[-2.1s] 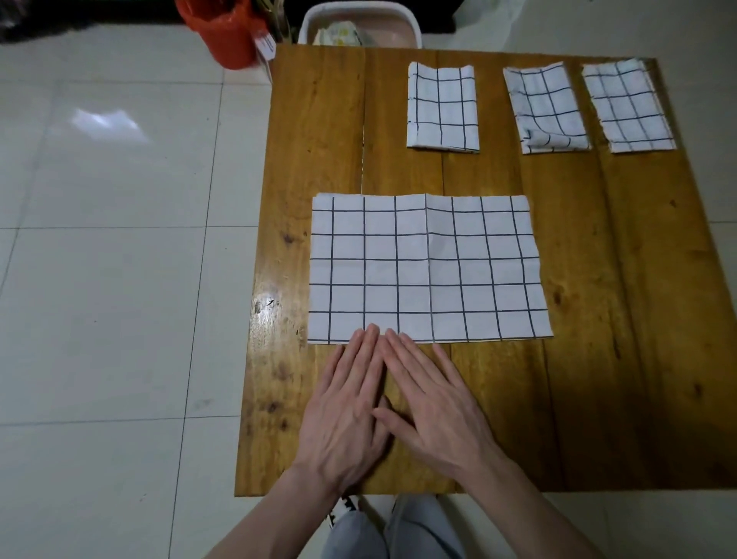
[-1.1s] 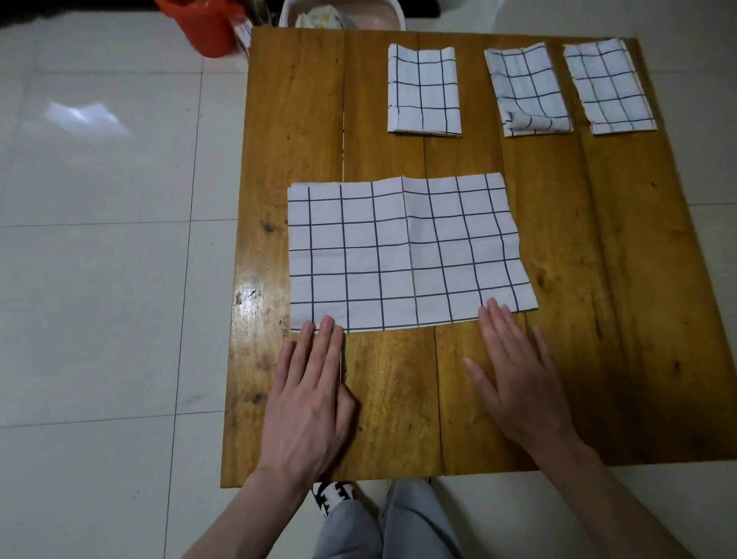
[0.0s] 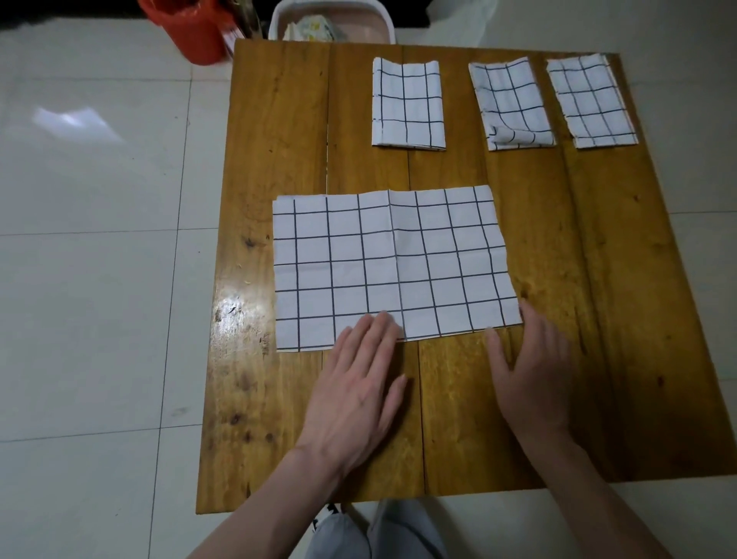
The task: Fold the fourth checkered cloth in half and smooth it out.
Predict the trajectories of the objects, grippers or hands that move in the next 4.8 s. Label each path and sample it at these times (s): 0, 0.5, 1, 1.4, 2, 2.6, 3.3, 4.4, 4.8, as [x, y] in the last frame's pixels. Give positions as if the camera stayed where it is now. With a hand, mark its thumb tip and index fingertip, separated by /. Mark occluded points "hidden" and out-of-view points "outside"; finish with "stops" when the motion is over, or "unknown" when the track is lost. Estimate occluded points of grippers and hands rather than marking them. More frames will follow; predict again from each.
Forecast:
white checkered cloth: [395, 267] [394, 275] [421, 283] [389, 280] [357, 286] [355, 284] [378, 272] [384, 276] [384, 275]
left hand: [404, 373]/[393, 322] [421, 378]/[411, 331] [447, 394]/[433, 343] [402, 381]/[383, 330] [343, 386]/[313, 331] [318, 389]/[311, 339] [369, 392]/[356, 344] [353, 395]/[345, 345] [357, 393]/[343, 345]
right hand: [492, 329]/[521, 305] [487, 314]/[511, 309] [512, 310]/[509, 331] [452, 315]/[451, 278] [342, 347]/[335, 315] [358, 341]/[348, 300] [392, 333]/[408, 305] [370, 390]/[377, 340] [408, 372]/[420, 326]

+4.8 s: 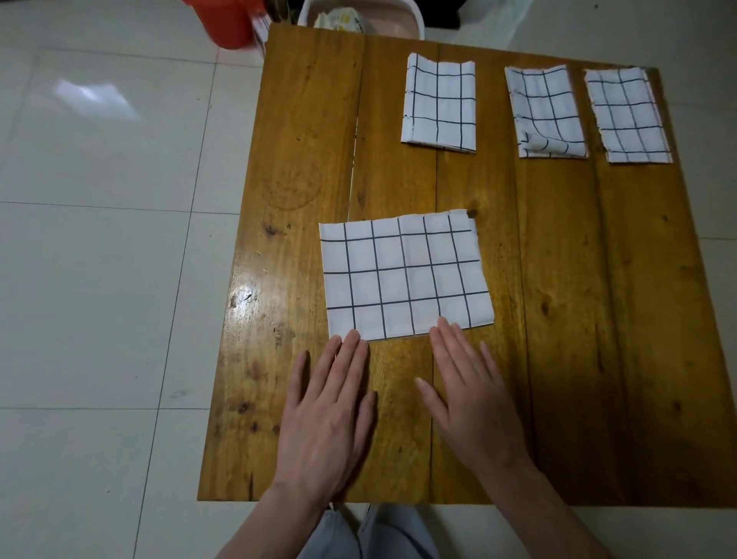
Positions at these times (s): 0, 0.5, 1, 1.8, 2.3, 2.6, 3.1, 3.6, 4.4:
white checkered cloth: [405, 274] [404, 275] [407, 272] [412, 279] [433, 302] [404, 301] [389, 299] [390, 295] [401, 294]
left hand: [369, 392]/[358, 341] [366, 393]/[357, 342] [381, 379]/[366, 336] [422, 380]/[411, 331] [433, 388]/[423, 340] [427, 387]/[418, 335] [367, 378]/[346, 322] [350, 399]/[356, 334] [358, 359]/[344, 298]
right hand: [422, 375]/[437, 329] [460, 356]/[483, 321] [463, 329]/[495, 302] [461, 312]/[491, 290] [481, 335]/[482, 321] [451, 335]/[450, 301] [383, 357]/[377, 310] [361, 352]/[380, 299] [413, 343]/[424, 299]

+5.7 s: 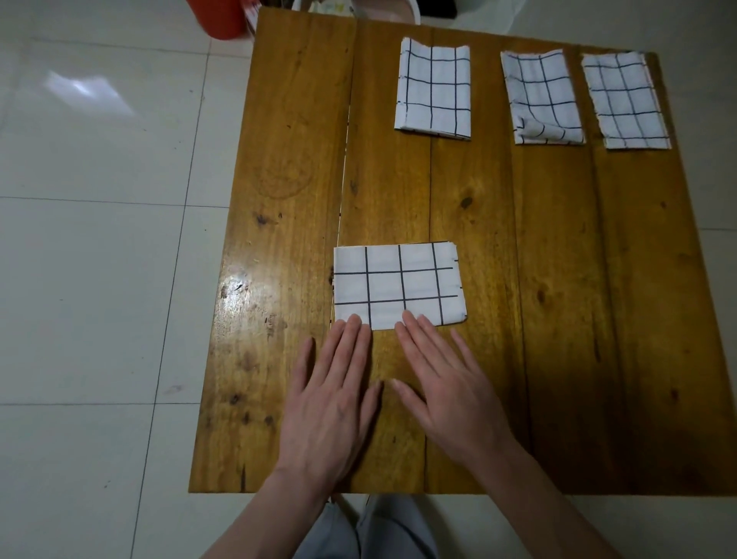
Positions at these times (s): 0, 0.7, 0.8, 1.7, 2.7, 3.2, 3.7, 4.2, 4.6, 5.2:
white checkered cloth: [400, 286] [399, 286] [399, 286] [408, 327] [466, 318] hidden hidden hidden hidden hidden
left hand: [375, 379]/[360, 327] [382, 381]/[361, 328] [380, 377]/[363, 324] [386, 344]/[363, 318] [383, 276]/[401, 289] unknown
right hand: [394, 375]/[403, 322] [431, 359]/[448, 317] [435, 355]/[449, 320] [432, 307]/[450, 292] [518, 298]/[517, 296] unknown

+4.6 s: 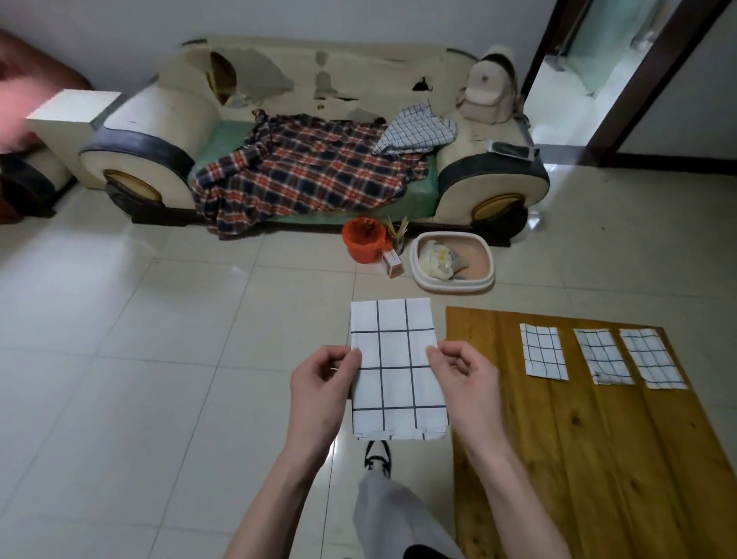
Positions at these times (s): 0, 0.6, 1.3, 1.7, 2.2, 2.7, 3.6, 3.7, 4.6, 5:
white checkered cloth: [396, 369] [427, 228] [459, 152] [498, 143] [569, 165] [618, 213] [566, 303] [552, 308] [477, 345] [481, 342]
left hand: [353, 353]/[359, 361] [402, 207]/[404, 213] [445, 130]/[444, 135] [491, 123]/[489, 127] [573, 144]/[574, 145] [620, 192]/[630, 194] [588, 298]/[596, 305] [573, 305]/[581, 313] [498, 342]/[501, 349] [504, 341]/[504, 348]
right hand: [429, 349]/[429, 347] [455, 214]/[455, 215] [481, 144]/[481, 145] [519, 137]/[520, 133] [589, 163]/[586, 163] [636, 212]/[629, 212] [559, 297]/[559, 295] [548, 301]/[549, 302] [469, 343]/[467, 342] [476, 337]/[465, 341]

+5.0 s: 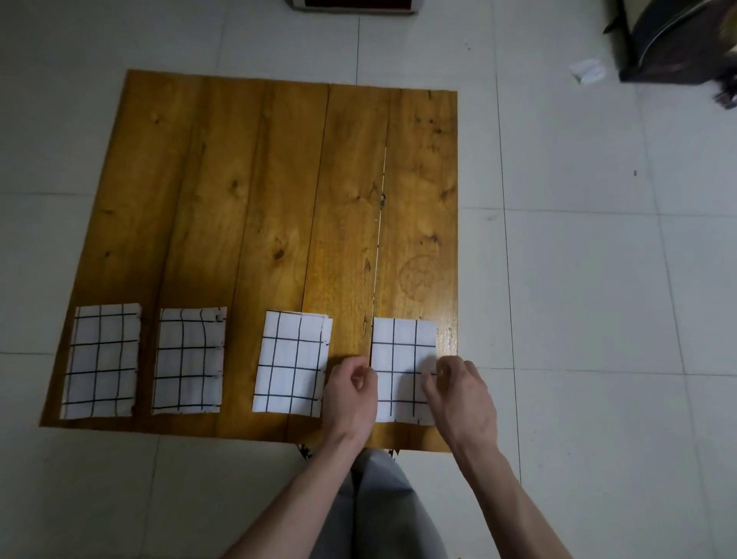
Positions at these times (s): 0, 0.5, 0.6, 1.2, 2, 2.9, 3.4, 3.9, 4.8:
white checkered cloth: [101, 361] [101, 361] [101, 361] [101, 361] [101, 361] [101, 361] [100, 359] [116, 359] [101, 355]
left hand: [370, 367]/[370, 356] [292, 409]/[287, 362] [228, 445]/[221, 368] unknown
right hand: [426, 369]/[438, 365] [389, 437]/[412, 368] [353, 465]/[392, 360] unknown

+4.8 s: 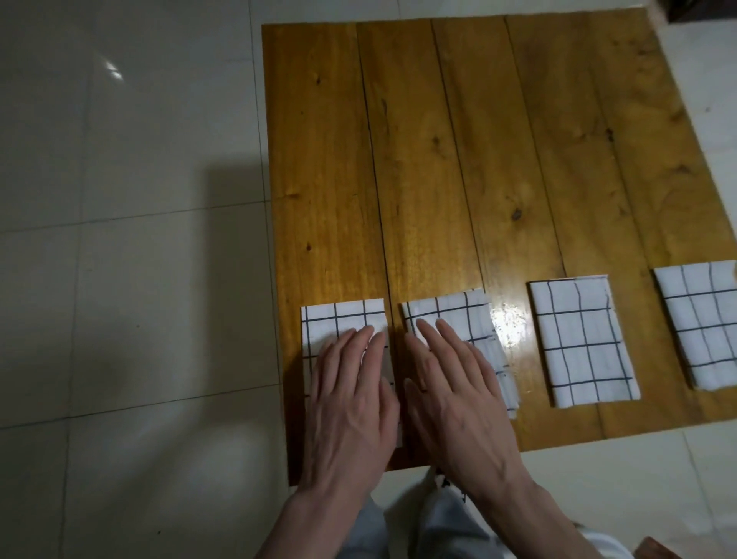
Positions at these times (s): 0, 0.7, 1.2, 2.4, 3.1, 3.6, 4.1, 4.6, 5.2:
white checkered cloth: [584, 340] [584, 340] [584, 340] [584, 340] [584, 340] [575, 342] [566, 348] [569, 350] [580, 349]
left hand: [379, 379]/[377, 335] [451, 391]/[440, 340] [446, 388]/[437, 335] [453, 382]/[439, 335] [584, 366]/[558, 328] [568, 372]/[540, 333] [564, 378]/[533, 341] [558, 382]/[538, 338] [686, 348]/[669, 309]
right hand: [415, 382]/[416, 333] [469, 389]/[466, 340] [466, 387]/[465, 338] [488, 381]/[486, 327] [602, 360]/[597, 311] [595, 368]/[585, 321] [584, 372]/[575, 327] [594, 372]/[582, 325] [723, 338]/[718, 291]

